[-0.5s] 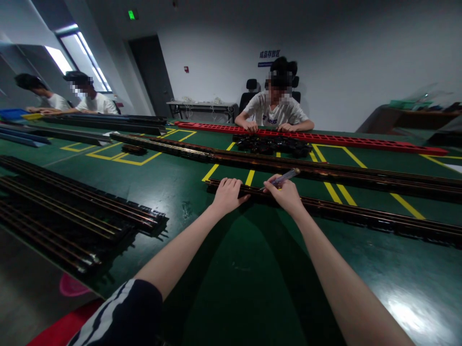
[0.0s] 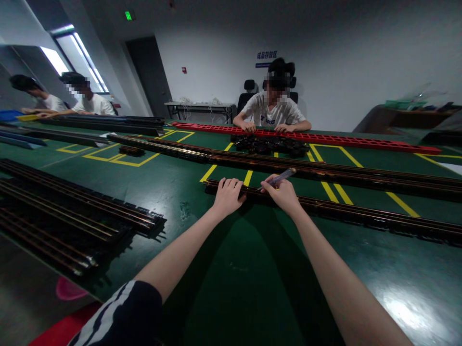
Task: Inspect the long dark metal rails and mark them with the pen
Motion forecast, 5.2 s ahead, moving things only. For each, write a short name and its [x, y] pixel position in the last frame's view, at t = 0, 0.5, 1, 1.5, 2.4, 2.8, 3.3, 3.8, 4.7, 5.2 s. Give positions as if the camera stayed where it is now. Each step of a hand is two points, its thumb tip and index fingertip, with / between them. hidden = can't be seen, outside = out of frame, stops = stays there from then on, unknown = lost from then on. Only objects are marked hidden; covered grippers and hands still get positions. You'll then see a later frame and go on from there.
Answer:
left hand: [244, 193]/[243, 186] [240, 193]/[245, 186] [237, 193]/[245, 186] [234, 191]/[242, 186] [233, 190]/[242, 185] [244, 194]/[246, 186] [245, 194]/[245, 186] [241, 193]/[246, 186] [235, 194]/[244, 186] [234, 194]/[244, 186]

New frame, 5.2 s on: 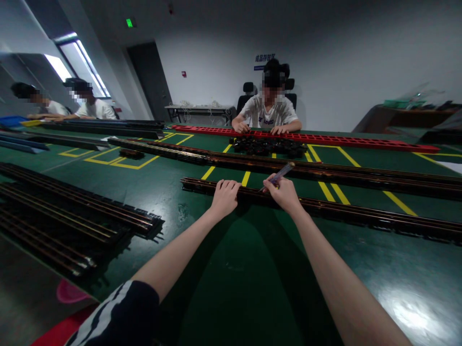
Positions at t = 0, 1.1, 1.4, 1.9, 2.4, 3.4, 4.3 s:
left hand: [232, 195]/[242, 187] [234, 194]/[242, 186] [243, 196]/[244, 187] [243, 194]/[243, 188] [240, 194]/[243, 187] [233, 195]/[244, 187] [232, 195]/[243, 188]

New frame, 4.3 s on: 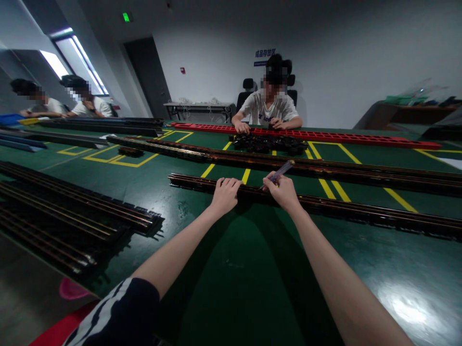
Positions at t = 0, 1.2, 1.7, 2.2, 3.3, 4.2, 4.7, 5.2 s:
left hand: [232, 192]/[243, 185] [232, 191]/[242, 184] [241, 194]/[247, 185] [247, 195]/[246, 186] [247, 194]/[246, 186] [247, 193]/[245, 186] [247, 193]/[245, 185] [243, 192]/[243, 186]

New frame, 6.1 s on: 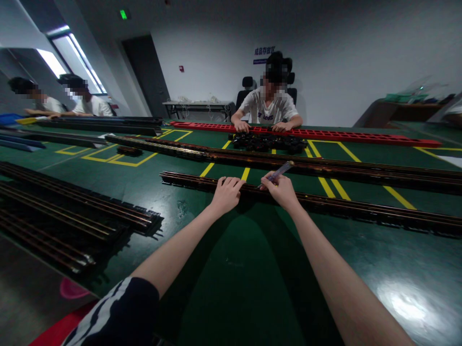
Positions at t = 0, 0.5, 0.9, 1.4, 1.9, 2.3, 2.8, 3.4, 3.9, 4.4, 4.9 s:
left hand: [236, 192]/[245, 183] [233, 192]/[244, 184] [233, 191]/[243, 184] [233, 192]/[243, 184] [234, 191]/[243, 184] [233, 189]/[240, 184] [237, 191]/[244, 182] [246, 193]/[244, 185] [246, 192]/[244, 185] [244, 192]/[243, 185] [240, 191]/[244, 184]

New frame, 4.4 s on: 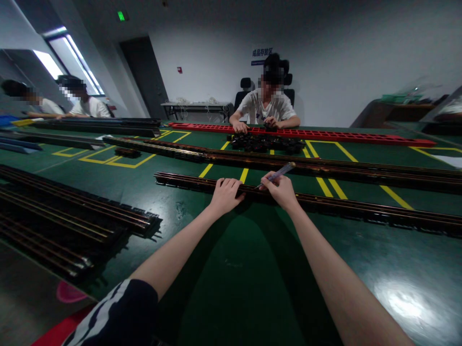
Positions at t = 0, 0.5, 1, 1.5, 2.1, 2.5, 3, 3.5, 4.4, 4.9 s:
left hand: [243, 192]/[242, 185] [239, 192]/[242, 185] [234, 192]/[243, 184] [233, 192]/[243, 184] [234, 192]/[243, 184] [232, 191]/[241, 185] [236, 191]/[243, 183] [241, 193]/[244, 185] stops

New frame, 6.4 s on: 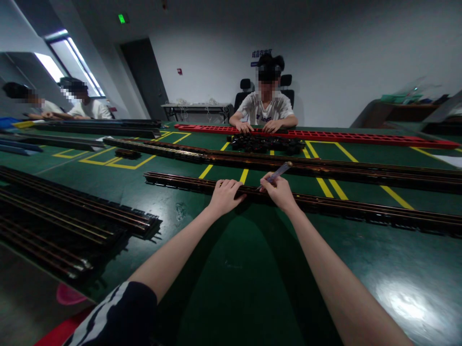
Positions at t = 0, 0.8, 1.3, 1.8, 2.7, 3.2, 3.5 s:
left hand: [245, 194]/[242, 186] [240, 193]/[243, 185] [239, 193]/[244, 186] [235, 193]/[244, 185] [233, 193]/[244, 185] [233, 192]/[244, 185] [238, 194]/[245, 185]

